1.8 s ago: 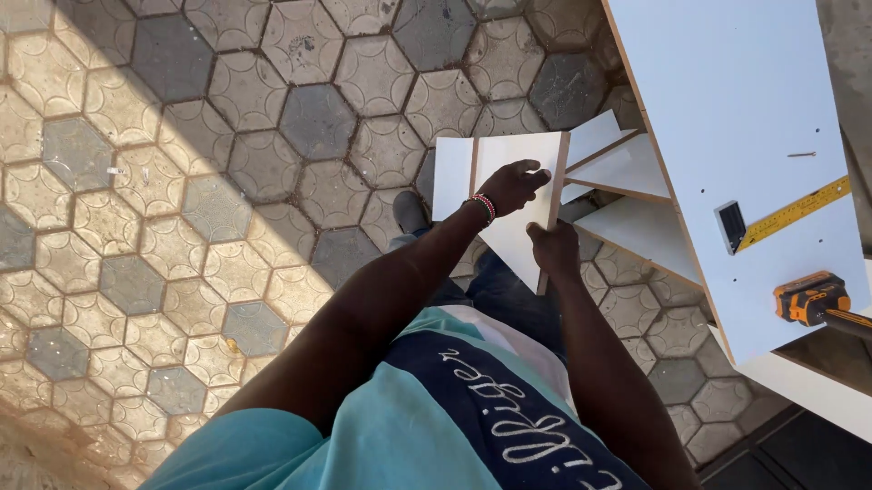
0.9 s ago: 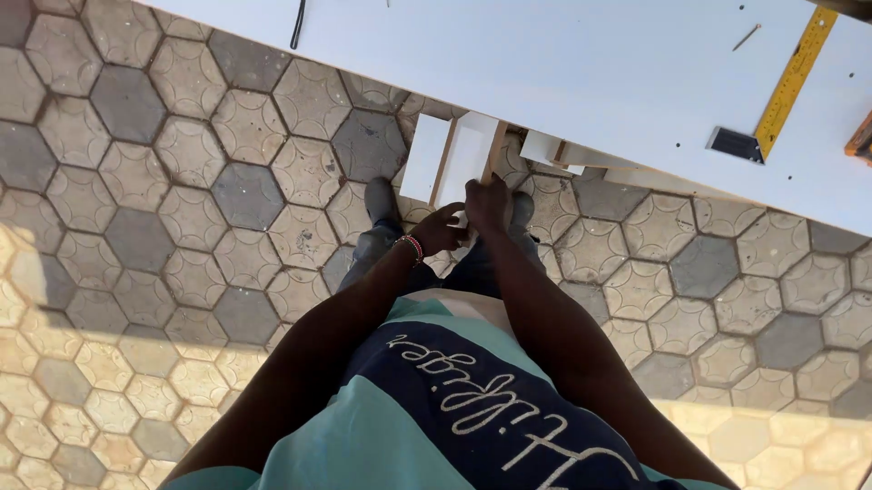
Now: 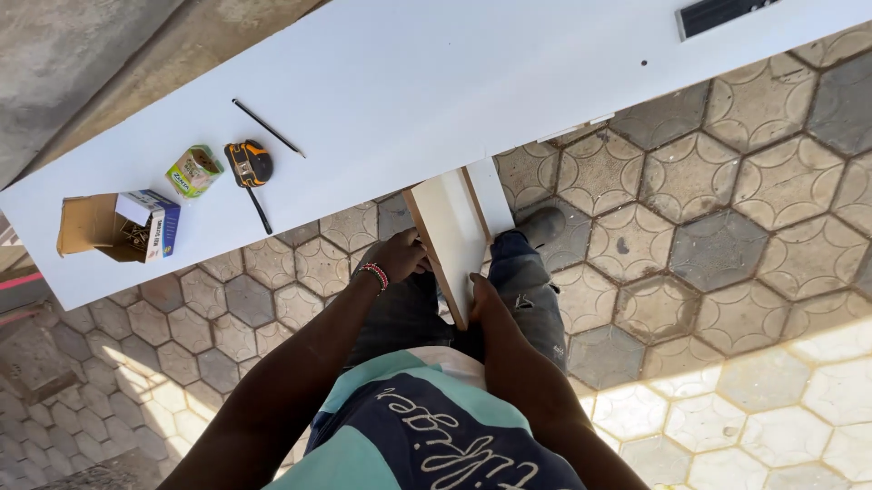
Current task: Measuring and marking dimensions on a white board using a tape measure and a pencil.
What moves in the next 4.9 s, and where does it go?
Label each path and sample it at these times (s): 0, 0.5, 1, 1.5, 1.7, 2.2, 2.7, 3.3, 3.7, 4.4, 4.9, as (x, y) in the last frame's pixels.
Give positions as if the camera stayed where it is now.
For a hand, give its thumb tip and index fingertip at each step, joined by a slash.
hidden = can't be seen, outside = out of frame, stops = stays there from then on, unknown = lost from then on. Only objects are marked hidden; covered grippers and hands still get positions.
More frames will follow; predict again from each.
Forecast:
white divider panel with base: (452, 231) (451, 234) (469, 212) (480, 173) (472, 170) (465, 170) (474, 163) (469, 161) (477, 154) (492, 163) (500, 183)
left hand: (431, 246)/(426, 231) outside outside outside outside outside outside outside outside (461, 129)/(476, 111) (449, 207)/(443, 191)
right hand: (470, 268)/(480, 287) (466, 254)/(465, 288) (483, 218)/(483, 250) (493, 149)/(485, 177) (485, 145)/(480, 164) (463, 164)/(470, 161) (486, 144)/(473, 141) (488, 143)/(475, 139) (482, 137)/(469, 141) (483, 181)/(469, 183) (486, 204)/(475, 203)

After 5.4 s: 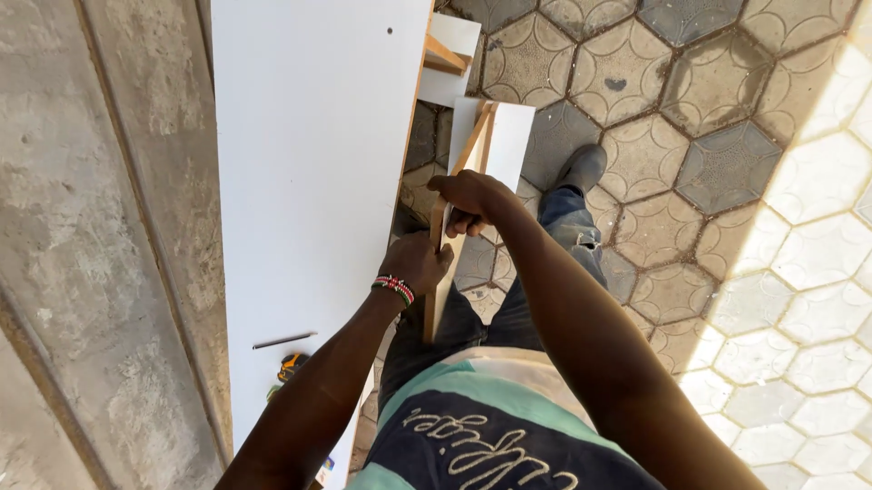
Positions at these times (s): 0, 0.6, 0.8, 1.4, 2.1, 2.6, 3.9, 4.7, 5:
white divider panel with base: (470, 163) (462, 208) (469, 203) (467, 193) (450, 179) (443, 178) (485, 216) (436, 219) (430, 215)
left hand: (452, 247)/(430, 266) (457, 240)/(458, 257) (456, 230)/(459, 244) (436, 208)/(438, 222) (460, 216)/(420, 203) (451, 216)/(418, 188) (418, 305)/(425, 283) (417, 255)/(398, 255) (412, 260)/(411, 250)
right hand: (429, 193)/(444, 211) (506, 245)/(524, 258) (516, 223)/(541, 241) (498, 201)/(526, 220) (429, 189)/(454, 210) (412, 203)/(419, 187) (447, 217)/(471, 241) (467, 243)/(479, 260) (455, 228)/(459, 241)

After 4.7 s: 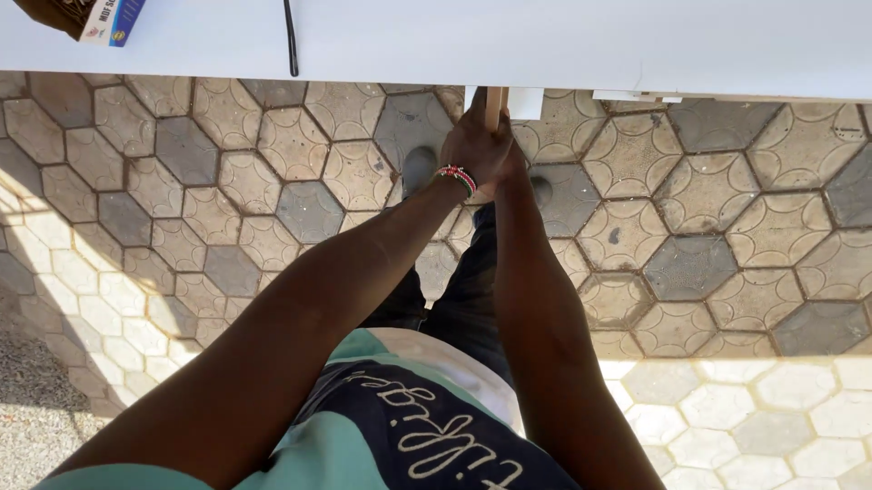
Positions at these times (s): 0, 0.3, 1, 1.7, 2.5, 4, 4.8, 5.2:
white divider panel with base: (496, 106) (498, 98) hidden hidden (510, 52) stops
orange and black tape measure: hidden hidden outside (366, 136) (555, 154) (404, 116) stops
striped pencil: outside outside outside outside (599, 188) (660, 166) (658, 170) (687, 219)
left hand: (507, 114)/(489, 82) (504, 111)/(498, 99) outside (377, 167)/(369, 111) (551, 164)/(589, 140) (411, 79)/(399, 75) (410, 73)/(409, 74) (412, 69)/(404, 70)
right hand: (512, 166)/(497, 184) (529, 148)/(518, 158) (517, 120)/(508, 133) outside (565, 167)/(582, 156) (670, 105)/(679, 103) (665, 111)/(679, 101) (726, 195)/(726, 131)

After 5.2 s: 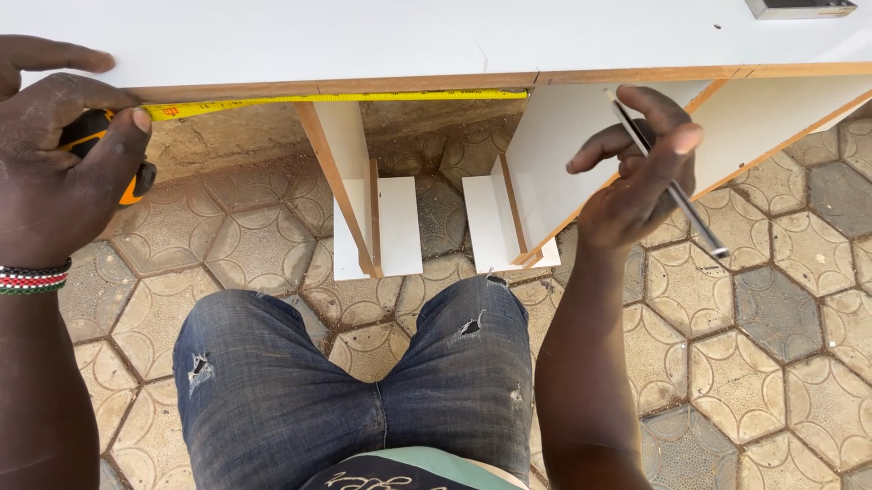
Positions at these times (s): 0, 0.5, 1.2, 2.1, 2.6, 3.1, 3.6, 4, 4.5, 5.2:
orange and black tape measure: (98, 143) (92, 140) (86, 141) (103, 181) (109, 180) (95, 143) (98, 142) (92, 137) (86, 135) (319, 107)
striped pencil: (665, 174) (629, 153) (617, 145) (597, 154) (598, 156) (602, 149) (602, 156) (621, 179) (533, 155) (683, 153)
left hand: (140, 104)/(129, 112) (137, 110)/(125, 116) (132, 107)/(121, 112) (134, 113)/(106, 74) (136, 111)/(123, 134) (138, 106)/(134, 107) (135, 110)/(109, 74) (137, 102)/(129, 99) (127, 102)/(120, 94) (346, 93)/(335, 88)
right hand: (692, 151)/(623, 100) (561, 98)/(575, 95) (550, 96)/(556, 98) (528, 103)/(542, 109) (530, 112)/(542, 115) (531, 98)/(545, 103) (533, 104)/(546, 115) (571, 127)/(583, 124) (522, 99)/(524, 101) (705, 81)/(697, 95)

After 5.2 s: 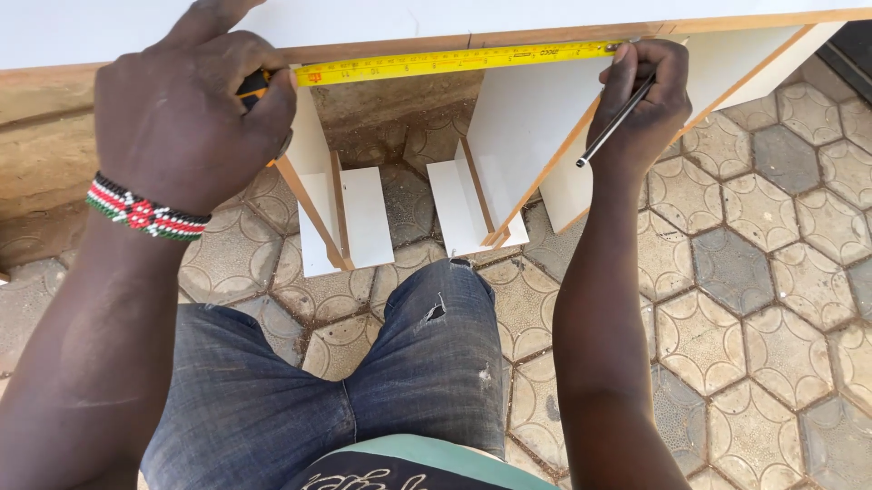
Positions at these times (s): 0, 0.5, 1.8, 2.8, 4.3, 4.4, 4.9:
orange and black tape measure: (253, 90) (286, 82) (285, 88) (304, 76) (532, 105) (526, 105) (520, 121)
striped pencil: (620, 116) (635, 107) (637, 101) (645, 113) (806, 74) stops
left hand: (279, 74)/(268, 69) (307, 66)/(300, 77) (304, 65)/(300, 83) (330, 57)/(313, 56) (548, 55)/(536, 59) (529, 50)/(524, 62) (532, 71)/(527, 64)
right hand: (633, 44)/(627, 58) (648, 40)/(644, 55) (642, 45)/(642, 53) (665, 46)/(651, 45) (820, 34)/(793, 40) (821, 32)/(792, 39) (815, 41)/(790, 31)

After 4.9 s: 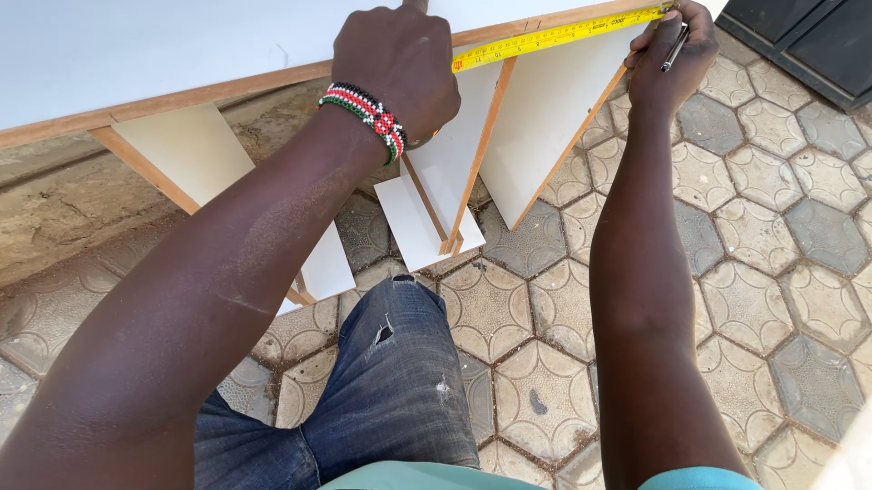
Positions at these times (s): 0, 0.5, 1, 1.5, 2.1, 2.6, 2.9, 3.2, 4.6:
orange and black tape measure: (431, 128) (430, 135) (430, 135) (425, 136) (423, 135) (424, 144) stops
striped pencil: (676, 48) (674, 49) (675, 48) (669, 69) (663, 50) (660, 52) (658, 54) (658, 53) (667, 57)
left hand: (430, 80)/(424, 74) (437, 79)/(425, 76) (438, 75)/(427, 72) (427, 84)/(418, 79) (420, 83)/(414, 74) (426, 86)/(421, 76) (425, 91)/(422, 81) (429, 90)/(425, 76) (418, 95)/(416, 97)
right hand: (679, 14)/(658, 8) (679, 17)/(655, 12) (682, 16)/(657, 12) (682, 33)/(667, 31) (673, 18)/(669, 15) stops

